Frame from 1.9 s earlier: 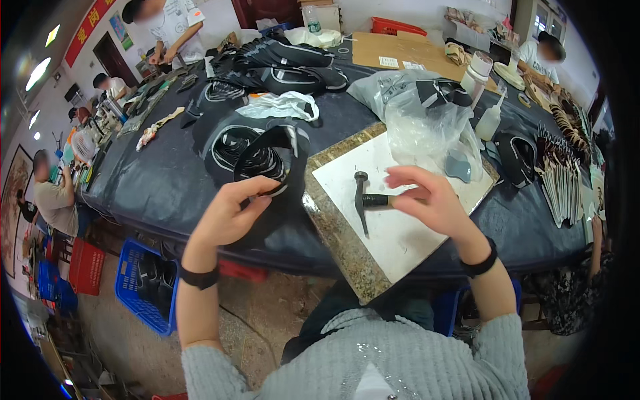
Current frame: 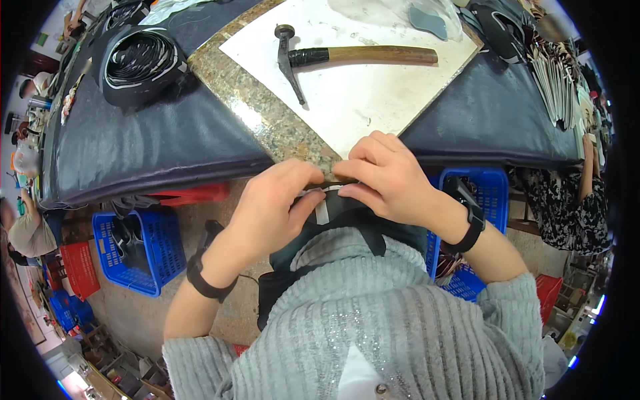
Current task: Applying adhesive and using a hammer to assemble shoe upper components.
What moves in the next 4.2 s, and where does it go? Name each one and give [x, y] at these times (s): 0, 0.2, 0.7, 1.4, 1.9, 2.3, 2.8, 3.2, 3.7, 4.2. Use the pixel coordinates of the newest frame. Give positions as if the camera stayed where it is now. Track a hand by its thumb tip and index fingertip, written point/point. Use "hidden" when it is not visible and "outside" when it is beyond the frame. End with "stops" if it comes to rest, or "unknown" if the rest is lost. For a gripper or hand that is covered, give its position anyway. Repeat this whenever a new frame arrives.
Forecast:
black shoe upper with gray stripes: [340, 205] [335, 206] [329, 216] [334, 214] [330, 211] [367, 209] [376, 225] [375, 221] stops
left hand: [316, 197]/[315, 180] [305, 196]/[303, 183] [303, 204]/[300, 190] [306, 200]/[301, 190] [293, 194]/[296, 188] [327, 220]/[327, 214] [322, 236]/[339, 225] [326, 237]/[330, 228] [322, 237]/[327, 226] [324, 224]/[327, 222]
right hand: [346, 192]/[342, 173] [338, 192]/[339, 178] [332, 194]/[338, 191] [339, 196]/[345, 188] [366, 154]/[369, 175] [387, 219]/[351, 204] [366, 237]/[352, 223] [361, 234]/[350, 222] [356, 237]/[344, 228] [360, 230]/[347, 224]

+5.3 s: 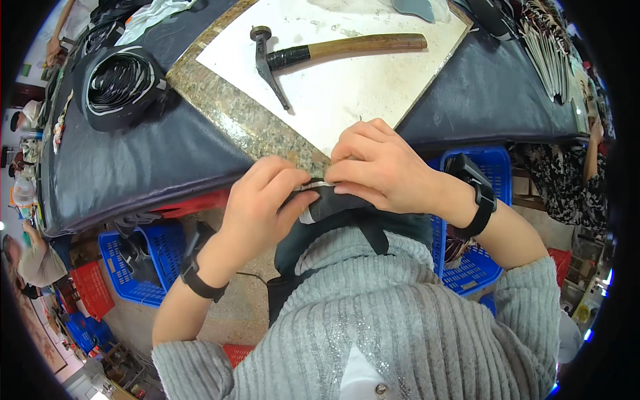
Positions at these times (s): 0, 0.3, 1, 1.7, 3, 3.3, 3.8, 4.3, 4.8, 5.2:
wooden-handled cobbler's hammer: [311, 51] [311, 51] [311, 51] [401, 175] [390, 171] [376, 182] [384, 165] [383, 172] [391, 180] [397, 175]
black shoe upper with gray stripes: [335, 204] [337, 203] [346, 195] [337, 203] [339, 202] [328, 209] [334, 207] [335, 204] stops
left hand: [311, 198]/[306, 181] [309, 202]/[313, 185] [310, 200]/[303, 200] [313, 204]/[307, 199] [312, 202]/[302, 201] [300, 206]/[300, 195] [295, 213]/[299, 201] [302, 218]/[308, 197] [317, 204]/[316, 181] [318, 206]/[314, 182]
right hand: [343, 188]/[339, 177] [351, 197]/[335, 181] [324, 69]/[306, 45] [405, 195]/[405, 165] [383, 195]/[401, 167] [381, 197]/[401, 168] [378, 190]/[391, 162] [388, 193]/[401, 164] [399, 197]/[416, 167] [399, 188]/[412, 159]

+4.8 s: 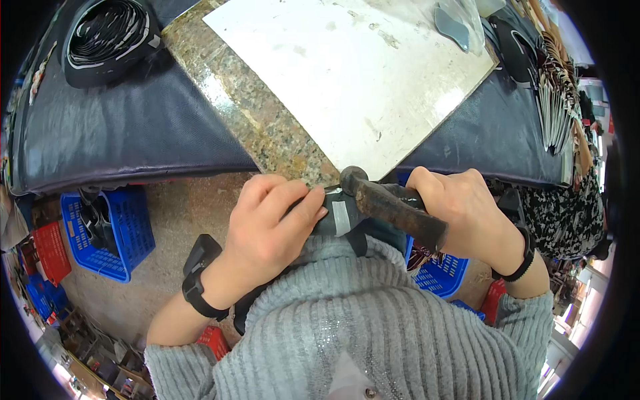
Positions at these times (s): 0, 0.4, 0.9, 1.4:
left hand: [310, 212]/[318, 192] [312, 215]/[315, 192] [309, 202]/[301, 189] [304, 215]/[316, 197]

